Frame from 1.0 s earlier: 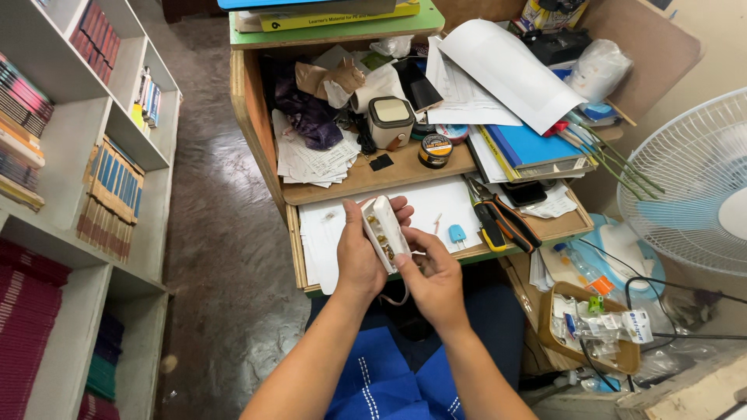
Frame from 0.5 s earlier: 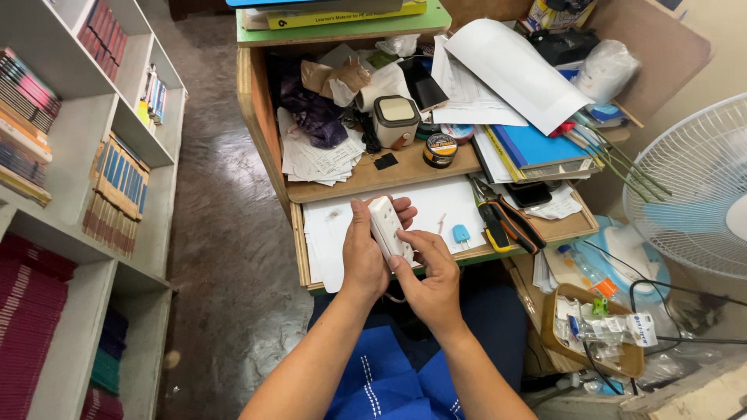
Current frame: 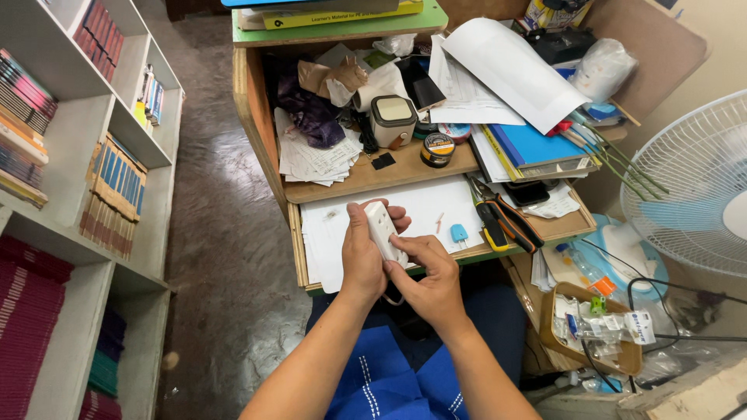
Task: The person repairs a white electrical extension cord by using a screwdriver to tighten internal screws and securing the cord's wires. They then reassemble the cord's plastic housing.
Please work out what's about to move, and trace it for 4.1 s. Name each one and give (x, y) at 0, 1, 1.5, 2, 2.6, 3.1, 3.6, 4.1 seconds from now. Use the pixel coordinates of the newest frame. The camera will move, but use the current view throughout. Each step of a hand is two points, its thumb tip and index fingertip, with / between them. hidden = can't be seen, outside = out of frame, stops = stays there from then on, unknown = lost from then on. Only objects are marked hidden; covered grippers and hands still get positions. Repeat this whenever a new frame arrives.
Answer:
white extension cord socket block: (384, 232) (377, 236) (375, 238) (376, 238) (361, 244) (364, 244) (374, 242) (379, 240)
left hand: (349, 206)/(385, 202) (371, 204)/(378, 196) (380, 210)/(381, 201) (382, 211)/(388, 204) (314, 195)/(350, 219) (326, 193)/(354, 222) (379, 224)/(386, 222) (353, 203)/(391, 202)
right hand: (387, 262)/(393, 238) (393, 256)/(389, 259) (388, 263)/(387, 267) (386, 260)/(381, 268) (364, 272)/(377, 264) (364, 272)/(374, 268) (386, 261)/(384, 272) (397, 259)/(389, 271)

